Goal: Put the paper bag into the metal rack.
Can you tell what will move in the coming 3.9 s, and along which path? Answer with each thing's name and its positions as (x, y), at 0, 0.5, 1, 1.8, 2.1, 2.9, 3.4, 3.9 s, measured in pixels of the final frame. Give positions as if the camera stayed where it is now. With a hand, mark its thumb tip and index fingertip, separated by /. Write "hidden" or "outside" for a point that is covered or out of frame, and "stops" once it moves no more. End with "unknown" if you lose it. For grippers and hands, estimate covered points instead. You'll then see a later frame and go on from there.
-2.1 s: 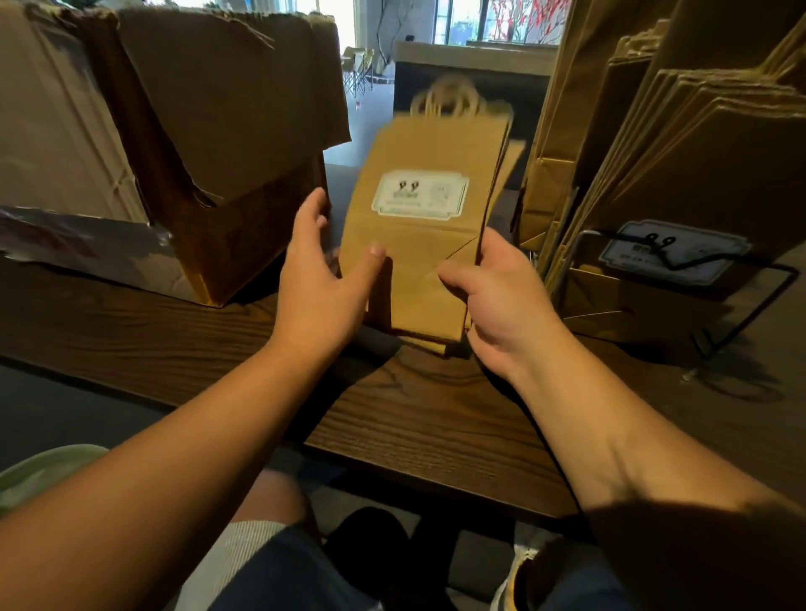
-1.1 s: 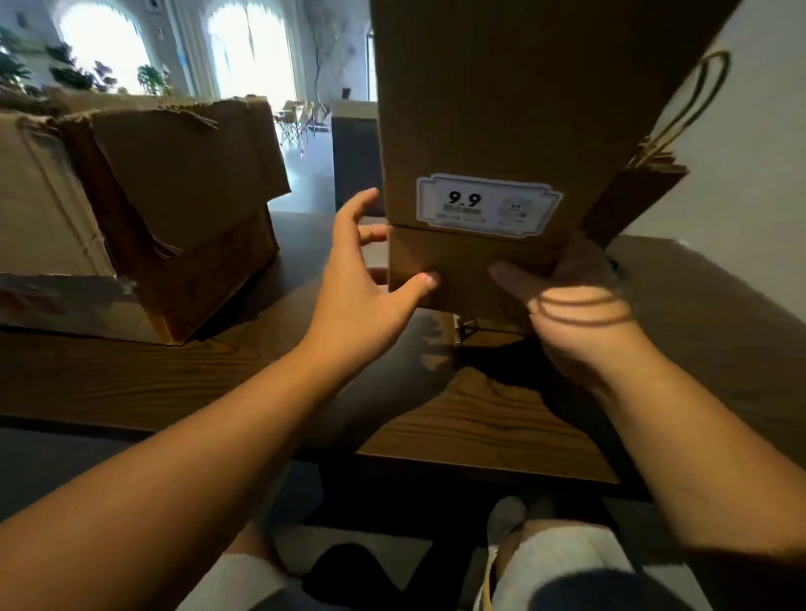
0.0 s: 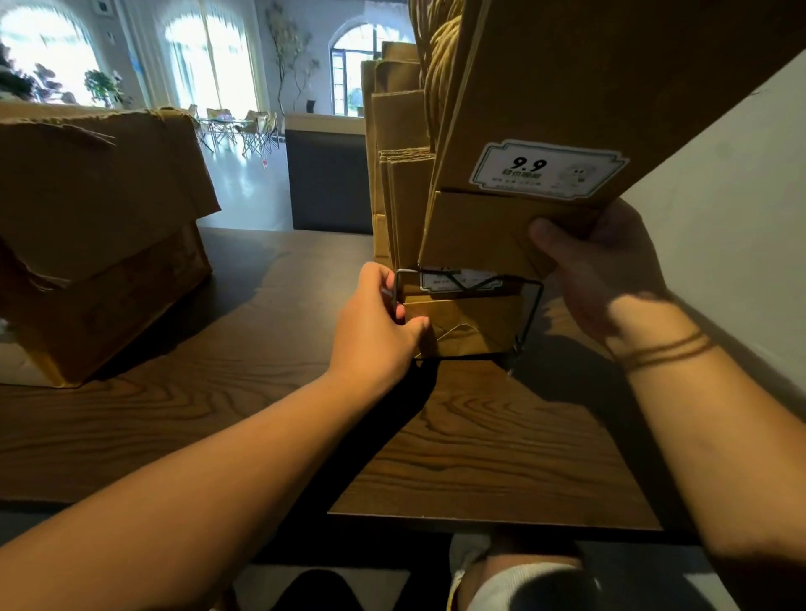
stack of brown paper bags with 9.9 label: (573, 116) (572, 132) (570, 128) (549, 170) (541, 161) (542, 162) (538, 153) (546, 153)
black metal wire rack: (469, 290) (473, 289) (475, 289) (481, 287) stops
left hand: (427, 318)/(406, 293) (415, 277)/(423, 305) (410, 273)/(432, 294) (418, 267)/(427, 273) (419, 269)/(429, 275) (428, 284)/(434, 305) (432, 294)/(445, 329) (438, 288)/(454, 337)
right hand: (525, 214)/(542, 170) (520, 225)/(541, 182) (531, 224)/(548, 180) (550, 225)/(551, 199) (545, 221)/(545, 209) (555, 219)/(556, 211) (549, 215)/(548, 209) (551, 216)/(550, 209)

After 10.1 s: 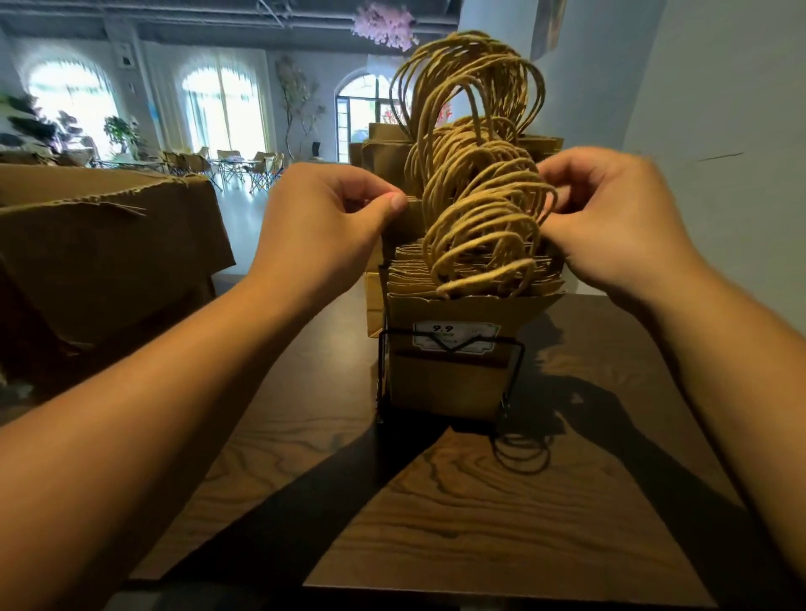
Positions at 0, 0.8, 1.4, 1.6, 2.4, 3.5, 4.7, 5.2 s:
stack of brown paper bags with 9.9 label: (458, 330) (453, 332) (469, 343) (477, 347) (462, 333) stops
single brown paper bag: (469, 214) (483, 219) (490, 239) (498, 232) (476, 222) (498, 208) stops
left hand: (400, 192)/(406, 190) (374, 259)/(416, 283) (381, 326)/(427, 308) (394, 341)/(429, 307) (427, 373)/(430, 345) (426, 375)/(414, 357) (415, 377)/(406, 344) (415, 377)/(419, 367)
right hand: (507, 213)/(508, 183) (536, 210)/(554, 200) (535, 246)/(526, 221) (543, 233)/(534, 211) (538, 257)/(519, 261) (520, 330)/(515, 323) (512, 343)/(491, 344) unknown

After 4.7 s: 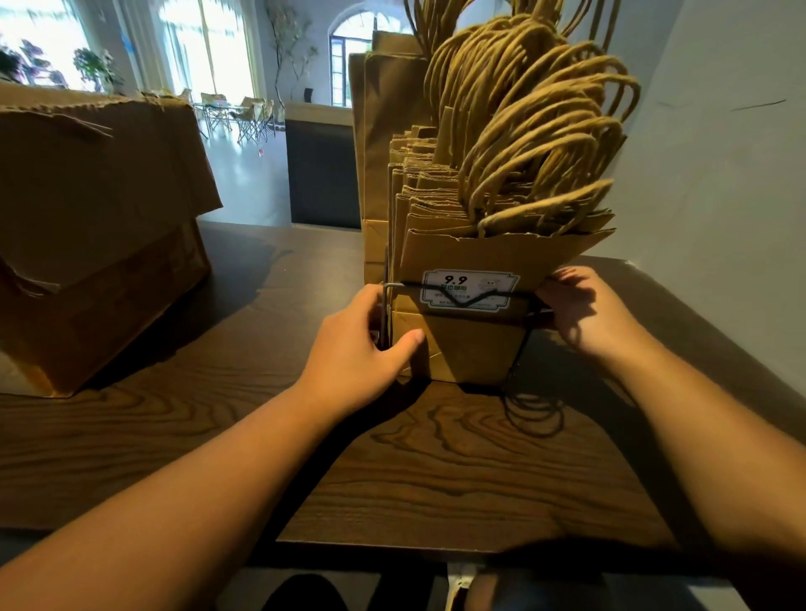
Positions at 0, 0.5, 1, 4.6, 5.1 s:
left hand: (422, 332)/(412, 295) (421, 331)/(426, 322) (414, 330)/(426, 298) (412, 322)/(400, 305) (397, 154)/(374, 107)

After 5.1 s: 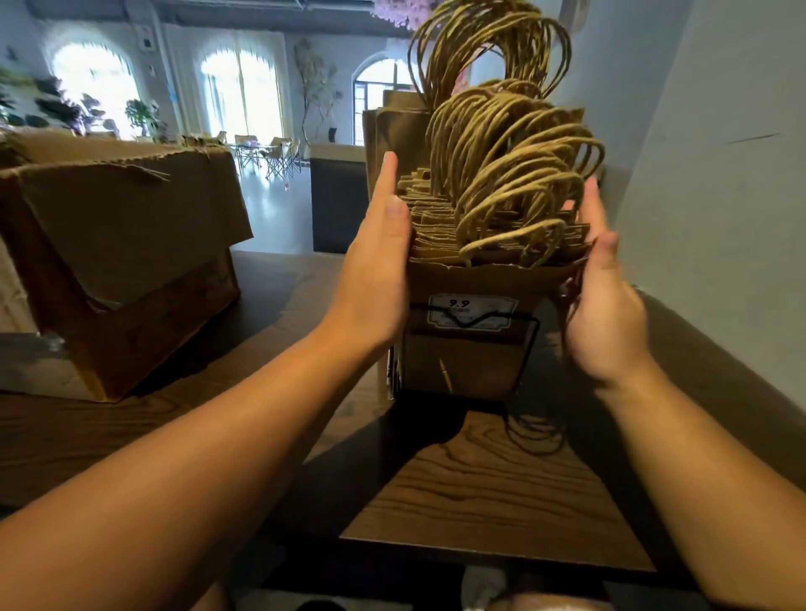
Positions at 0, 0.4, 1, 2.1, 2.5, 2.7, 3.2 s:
left hand: (401, 193)/(384, 154) (399, 206)/(411, 169) (425, 235)/(420, 190) (384, 214)/(427, 197) (377, 215)/(418, 200) (390, 217)/(433, 214) (395, 218)/(425, 214)
right hand: (621, 219)/(592, 176) (620, 231)/(582, 179) (599, 255)/(583, 190) (619, 222)/(550, 195) (625, 213)/(547, 194) (602, 238)/(535, 223) (594, 243)/(526, 234)

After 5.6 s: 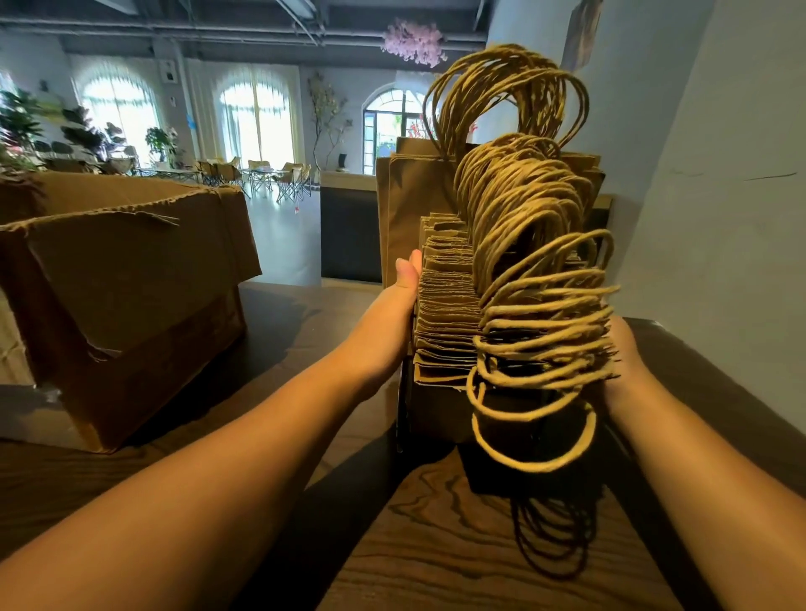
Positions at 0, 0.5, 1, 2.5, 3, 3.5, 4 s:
stack of brown paper bags with 9.9 label: hidden hidden (484, 383) (504, 371) stops

